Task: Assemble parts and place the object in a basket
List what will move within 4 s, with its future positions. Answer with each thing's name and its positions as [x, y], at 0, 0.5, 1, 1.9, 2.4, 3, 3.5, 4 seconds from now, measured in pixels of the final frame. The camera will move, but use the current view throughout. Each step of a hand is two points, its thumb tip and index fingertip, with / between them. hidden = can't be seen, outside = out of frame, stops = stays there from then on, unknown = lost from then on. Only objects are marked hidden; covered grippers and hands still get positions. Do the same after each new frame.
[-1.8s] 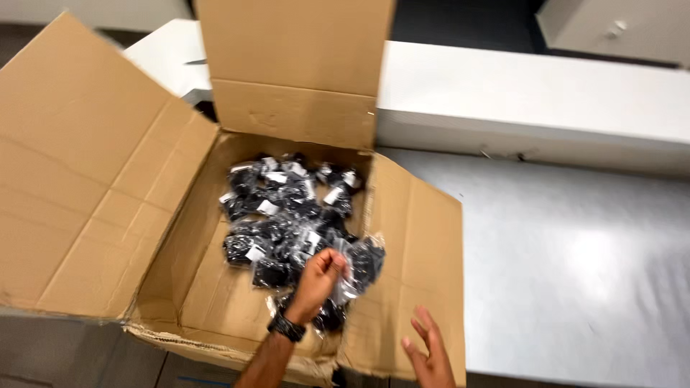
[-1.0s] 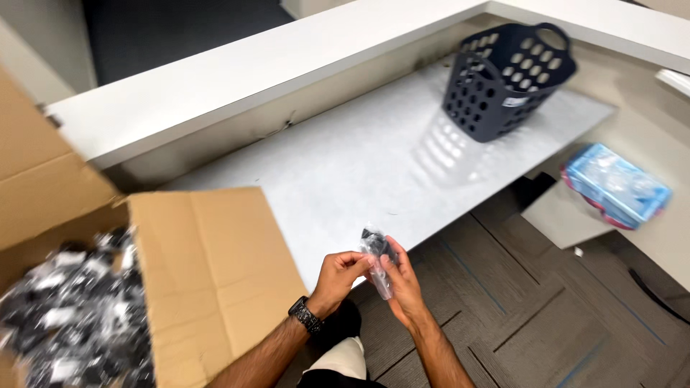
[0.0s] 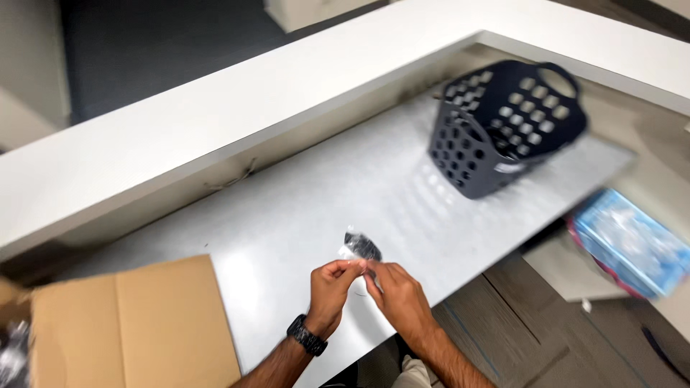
clear plastic zip bag: [360, 250] [346, 221] [350, 253] [327, 265] [333, 267] [337, 264] stops
black strap with camera mount plate: [363, 247] [341, 217] [342, 262] [319, 271] [324, 273] [328, 270] stops
left hand: [365, 264]/[365, 265] [359, 224]/[356, 234] [334, 245]/[317, 249] [334, 260]/[308, 260] [335, 262]/[317, 260] [337, 259]/[321, 256] [338, 255]/[324, 253] [338, 256]/[327, 253]
right hand: [366, 280]/[367, 265] [363, 234]/[362, 229] [366, 231]/[363, 233] [358, 244]/[349, 244] [360, 253]/[356, 250] [365, 242]/[364, 246] stops

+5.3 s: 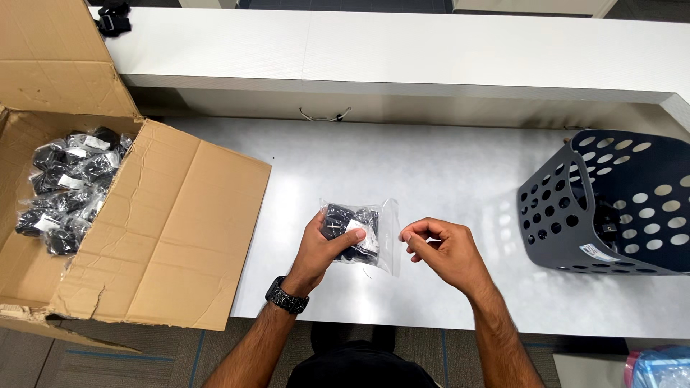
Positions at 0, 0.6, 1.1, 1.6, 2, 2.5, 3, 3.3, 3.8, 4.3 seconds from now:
clear plastic zip bag: [360, 235] [363, 238] [385, 245] [386, 243] [376, 233] [375, 233] [378, 236] [373, 235] [372, 243] [375, 237]
black strap with camera mount plate: [350, 233] [353, 237] [387, 246] [387, 243] [376, 229] [372, 225] [376, 229] [371, 233] [369, 243] [364, 235]
left hand: [367, 231]/[351, 218] [368, 236]/[354, 222] [376, 230]/[370, 225] [379, 236]/[383, 239] [374, 231]/[376, 233] [375, 230]/[376, 236] [378, 231]/[377, 242] [373, 230]/[370, 239] [369, 232]/[363, 241] [343, 223]/[349, 218]
right hand: [407, 238]/[403, 237] [395, 242]/[390, 242] [382, 242]/[383, 241] [379, 248]/[382, 247] [380, 234]/[380, 240] [381, 239]/[382, 244] [383, 240]/[385, 246] [390, 234]/[391, 240] [385, 241]/[377, 233] [394, 240]/[387, 223]

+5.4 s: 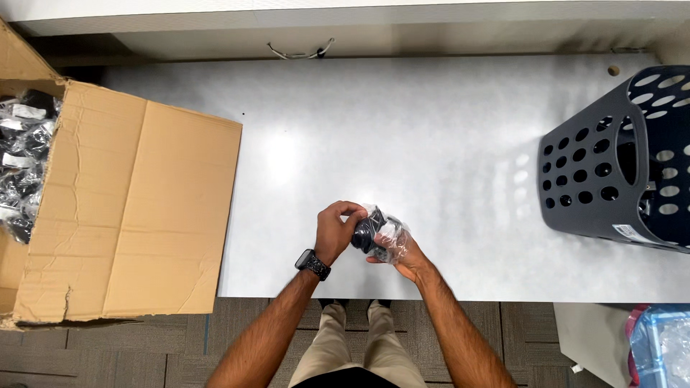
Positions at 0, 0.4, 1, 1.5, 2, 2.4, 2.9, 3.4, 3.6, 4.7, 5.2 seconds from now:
clear plastic zip bag: [383, 236] [378, 229] [380, 224] [376, 225] [338, 216] [321, 221] [309, 217] stops
black strap with camera mount plate: [370, 233] [368, 229] [379, 226] [381, 231] [392, 232] [390, 230] [393, 229] [380, 227] [376, 226] [368, 218] [339, 233]
small black mount adapter: hidden hidden hidden hidden hidden hidden hidden hidden [429, 229] [431, 227] [412, 225]
black thumbscrew: hidden hidden hidden hidden hidden hidden hidden [413, 224] [403, 235] stops
left hand: [365, 211]/[364, 212] [349, 215]/[349, 217] [357, 217]/[347, 218] [350, 223]/[348, 224] [313, 217]/[314, 217] [296, 232]/[288, 226] [397, 236]/[384, 215] [377, 226]/[368, 221] [370, 224]/[363, 222] [364, 219]/[361, 213] [329, 224]/[338, 213]
right hand: [370, 234]/[372, 221] [366, 226]/[372, 217] [376, 217]/[379, 212] [383, 228]/[385, 220] [394, 230]/[398, 227] [389, 226]/[397, 229] [412, 236]/[427, 221] [412, 240]/[421, 218] [426, 235]/[426, 223] [433, 226]/[435, 221] [406, 230]/[413, 217]

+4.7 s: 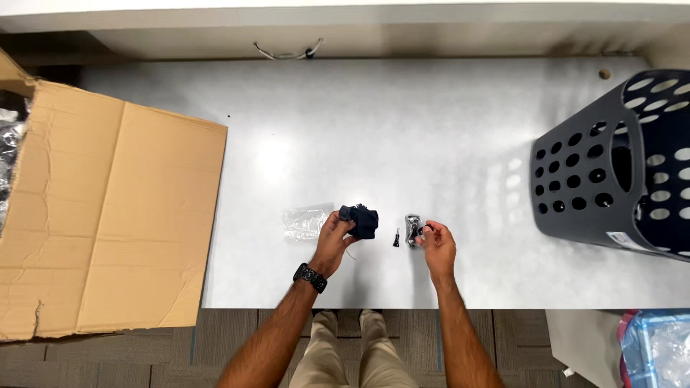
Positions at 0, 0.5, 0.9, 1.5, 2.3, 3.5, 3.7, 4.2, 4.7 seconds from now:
black strap with camera mount plate: [359, 221] [328, 237] [323, 264] [328, 301] [324, 300] [311, 293] [313, 296] [323, 288] [323, 293]
small black mount adapter: [424, 230] [405, 228] [389, 248] [361, 296] [368, 276] [349, 310] [349, 294] [360, 291] [374, 283]
left hand: [356, 222]/[352, 216] [318, 228]/[327, 216] [313, 268]/[312, 242] [329, 312]/[319, 283] [298, 293]/[330, 258] [297, 266]/[314, 262] [297, 265]/[322, 264] [326, 263]/[337, 262] [326, 280]/[327, 272]
right hand: [426, 229]/[428, 223] [398, 234]/[406, 220] [381, 259]/[399, 246] [360, 299]/[357, 285] [363, 287]/[362, 264] [354, 312]/[350, 292] [346, 306]/[345, 288] [361, 295]/[358, 275] [372, 294]/[372, 274]

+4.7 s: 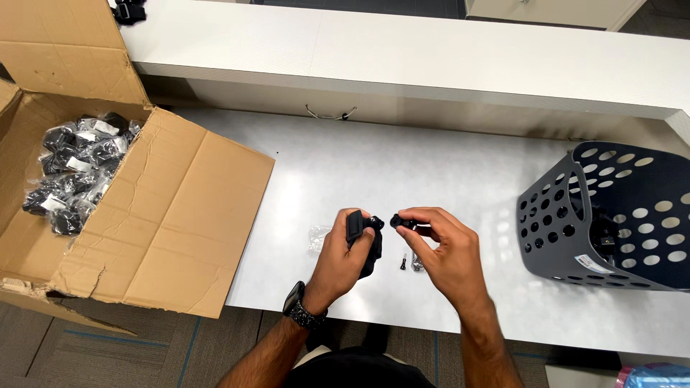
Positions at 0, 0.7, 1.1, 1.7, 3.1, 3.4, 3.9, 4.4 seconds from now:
black strap with camera mount plate: [363, 239] [362, 236] [365, 239] [363, 236] [371, 253] [372, 252] [361, 253] [356, 249]
small black mount adapter: [402, 222] [395, 221] [391, 227] [387, 225] [373, 215] [372, 214] [362, 214] [363, 213]
black thumbscrew: [403, 262] [403, 262] [403, 262] hidden [400, 267] [404, 258] [413, 237] [388, 230]
left hand: [367, 227]/[366, 227] [371, 222]/[367, 242] [373, 227]/[368, 244] [369, 225]/[369, 238] [374, 227]/[394, 224] [374, 226]/[388, 222] [364, 225]/[375, 226] [362, 225]/[363, 227]
right hand: [400, 230]/[401, 215] [397, 230]/[396, 214] [391, 233]/[390, 219] [385, 228]/[388, 221] [397, 280]/[395, 272] [396, 278]/[392, 273] [412, 242]/[405, 241] [395, 238]/[388, 228]

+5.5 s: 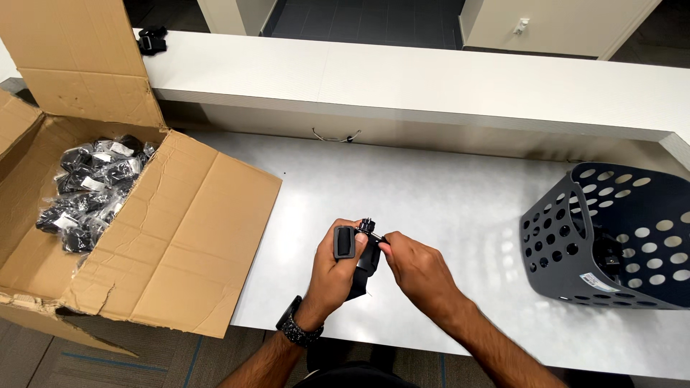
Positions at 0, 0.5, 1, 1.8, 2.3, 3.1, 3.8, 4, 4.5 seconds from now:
black thumbscrew: [379, 239] [383, 241] [385, 231] [390, 234] [393, 236] stops
left hand: [360, 233]/[366, 237] [365, 238]/[373, 237] [361, 233]/[365, 229] [364, 228]/[371, 222] [363, 228]/[370, 227] [368, 233]/[374, 233] [363, 227]/[369, 229] [366, 230]/[372, 232] [370, 233]/[376, 227]
right hand: [383, 247]/[389, 258] [382, 245]/[389, 253] [390, 246]/[392, 224] [395, 233]/[394, 234] [391, 242]/[392, 232] [404, 226]/[396, 254] [389, 245]/[395, 227] [392, 241]/[390, 237] [395, 245]/[395, 256]

